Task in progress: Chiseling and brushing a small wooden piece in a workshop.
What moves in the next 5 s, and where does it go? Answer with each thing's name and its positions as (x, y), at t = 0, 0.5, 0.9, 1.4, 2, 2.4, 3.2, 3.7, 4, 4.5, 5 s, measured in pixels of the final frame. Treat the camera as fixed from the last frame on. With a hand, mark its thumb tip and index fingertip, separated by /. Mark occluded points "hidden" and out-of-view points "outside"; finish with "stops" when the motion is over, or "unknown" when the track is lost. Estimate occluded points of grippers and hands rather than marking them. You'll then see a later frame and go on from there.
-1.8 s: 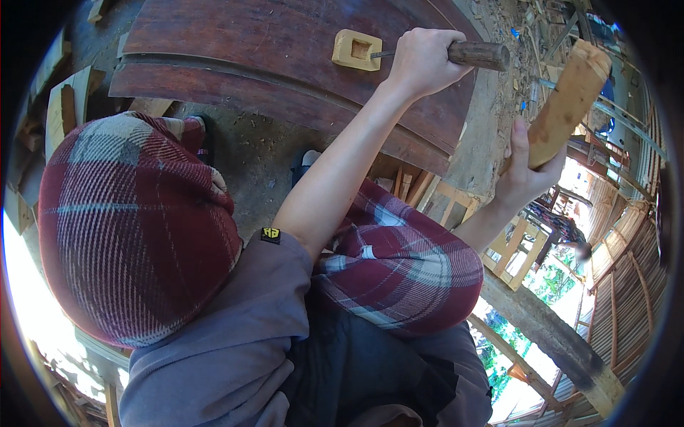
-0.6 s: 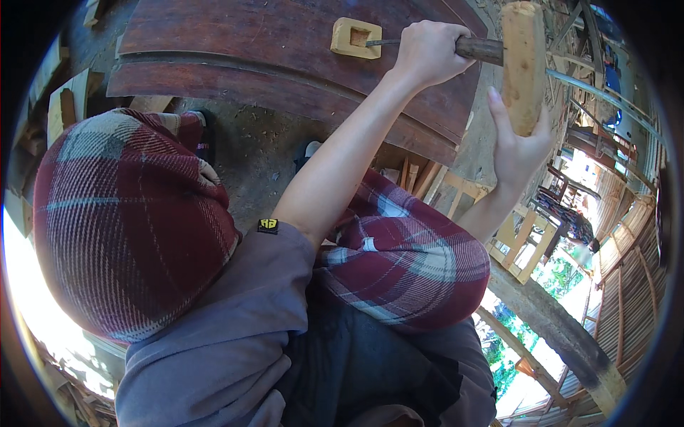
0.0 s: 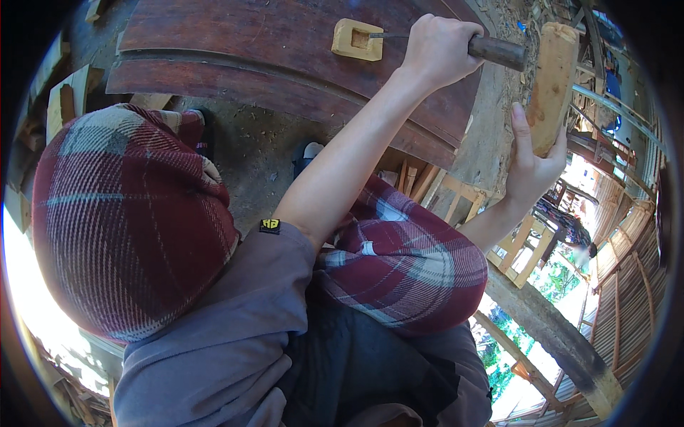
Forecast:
short pale wooden mallet block: (550, 92) (549, 91) (549, 89) (551, 92) (535, 76) (532, 79) (564, 87) (598, 126) (600, 133) (538, 79) (601, 132)
right hand: (518, 108)/(539, 105) (515, 106)/(539, 104) (514, 105)/(538, 102) (522, 111)/(545, 111) (528, 105)/(537, 107) (507, 95)/(530, 100) (526, 94)/(546, 102) (544, 105)/(560, 110) (550, 107)/(557, 112) (517, 91)/(539, 98) (566, 115)/(570, 118)

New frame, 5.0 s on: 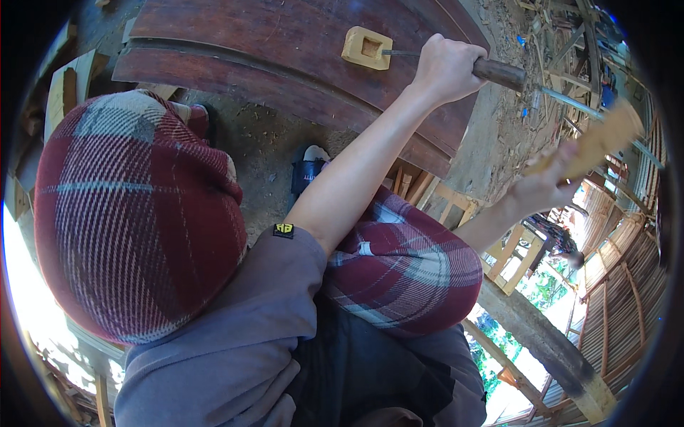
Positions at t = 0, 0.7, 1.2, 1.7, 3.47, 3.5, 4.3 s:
short pale wooden mallet block: (593, 146) (585, 135) (537, 91) (576, 118) (587, 151) (581, 143) (533, 95)
right hand: (560, 130)/(563, 133) (558, 126)/(562, 126) (542, 119)/(545, 119) (543, 120)/(545, 121) (567, 146)/(558, 137) (551, 130)/(547, 127) (531, 111)/(539, 112)

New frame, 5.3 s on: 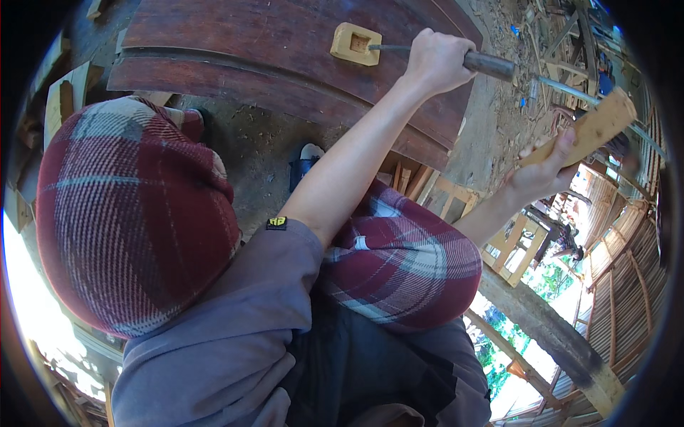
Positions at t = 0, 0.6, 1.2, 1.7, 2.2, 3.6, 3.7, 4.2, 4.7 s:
chisel with dark wooden handle: (449, 56) (453, 63) (451, 59) (440, 42) (439, 36) (452, 57) (453, 62) (447, 57) (437, 50)
short pale wooden mallet block: (585, 135) (568, 121) (567, 119) (567, 118) (567, 120) (565, 104) (563, 106) (561, 103) (525, 77)
left hand: (474, 70)/(470, 61) (470, 79)/(472, 72) (473, 70)/(472, 62) (469, 50)/(461, 41) (470, 44)/(460, 33) (478, 70)/(475, 61) (479, 76)/(475, 64) (475, 67)/(468, 52) (469, 63)/(461, 50)
right hand: (553, 123)/(545, 121) (558, 122)/(547, 122) (553, 122)/(546, 122) (554, 123)/(544, 121) (554, 123)/(543, 122) (549, 114)/(544, 109) (549, 114)/(544, 111) (546, 114)/(542, 110) (520, 94)/(529, 98)

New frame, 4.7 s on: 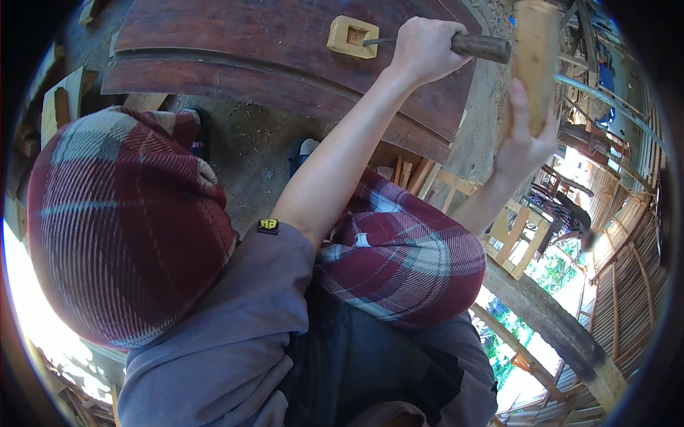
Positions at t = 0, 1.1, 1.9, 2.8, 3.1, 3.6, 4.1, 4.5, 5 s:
chisel with dark wooden handle: (440, 42) (454, 51) (454, 48) (454, 47) (454, 43) (455, 47) (458, 50) stops
short pale wooden mallet block: (532, 70) (579, 107) (581, 112) (584, 117) (542, 81) (593, 147) (534, 87) (535, 88) (582, 130)
left hand: (474, 55)/(465, 41) (481, 60)/(477, 48) (482, 58)/(476, 46) (483, 57)/(478, 48) (485, 53)/(477, 45) (485, 59)/(475, 53) stops
right hand: (528, 88)/(536, 92) (559, 115)/(561, 114) (563, 120)/(564, 122) (557, 112)/(563, 116) (527, 89)/(539, 95) (570, 125)/(571, 124) (538, 101)/(527, 103) (541, 100)/(535, 99) (564, 122)/(552, 118)

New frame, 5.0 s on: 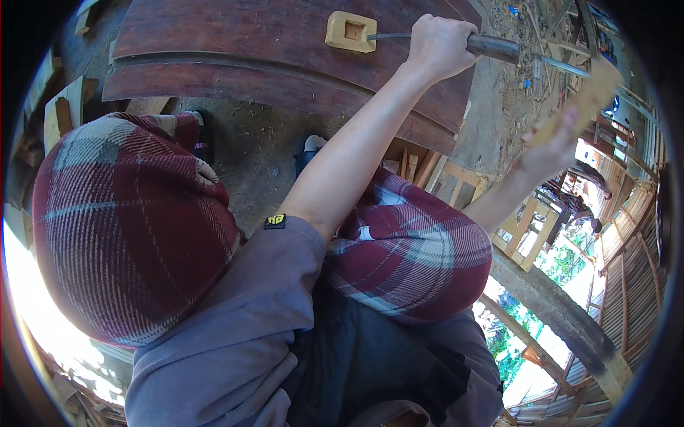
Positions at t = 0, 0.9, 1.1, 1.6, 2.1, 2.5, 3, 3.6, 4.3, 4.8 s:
chisel with dark wooden handle: (451, 41) (451, 41) (447, 39) (446, 40) (438, 37) (439, 37) (443, 36) (438, 38) stops
short pale wooden mallet block: (579, 110) (529, 72) (586, 126) (533, 57) (544, 80) (549, 103) (559, 119) (556, 114) (543, 89) (583, 129)
left hand: (476, 49)/(471, 42) (474, 50)/(469, 45) (478, 52)/(474, 43) (475, 52)/(466, 40) (464, 48)/(450, 39) (464, 48)/(452, 38) (465, 48)/(454, 38) (464, 50)/(452, 40) (461, 49)/(452, 37) (457, 50)/(449, 38)
right hand: (560, 103)/(548, 100) (548, 93)/(538, 86) (571, 114)/(557, 100) (532, 84)/(528, 87) (526, 88)/(524, 90) (537, 91)/(530, 89) (543, 93)/(536, 90) (537, 92)/(534, 90) (529, 84)/(526, 82) (562, 115)/(557, 109)

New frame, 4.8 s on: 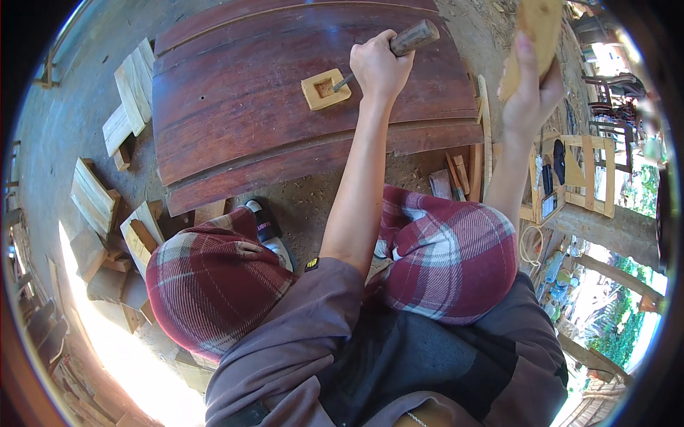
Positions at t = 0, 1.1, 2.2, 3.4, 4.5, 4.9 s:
chisel with dark wooden handle: (387, 51) (388, 54) (339, 52) (344, 57) (393, 60) (395, 57)
short pale wooden mallet block: (532, 37) (492, 21) (411, 207) (435, 204) hidden hidden
long reddish-brown wooden stick: (476, 171) (476, 171) (476, 171) (501, 174) (511, 84) (503, 85)
left hand: (410, 48)/(397, 43) (411, 45)/(401, 48) (368, 39)/(359, 47) (372, 44)/(363, 49) (419, 56)/(409, 47) (421, 53)/(409, 46)
right hand: (514, 41)/(515, 37) (485, 38)/(492, 33) (424, 209)/(432, 210) (480, 202)/(472, 192) (470, 165)/(497, 140) (467, 169)/(502, 147)

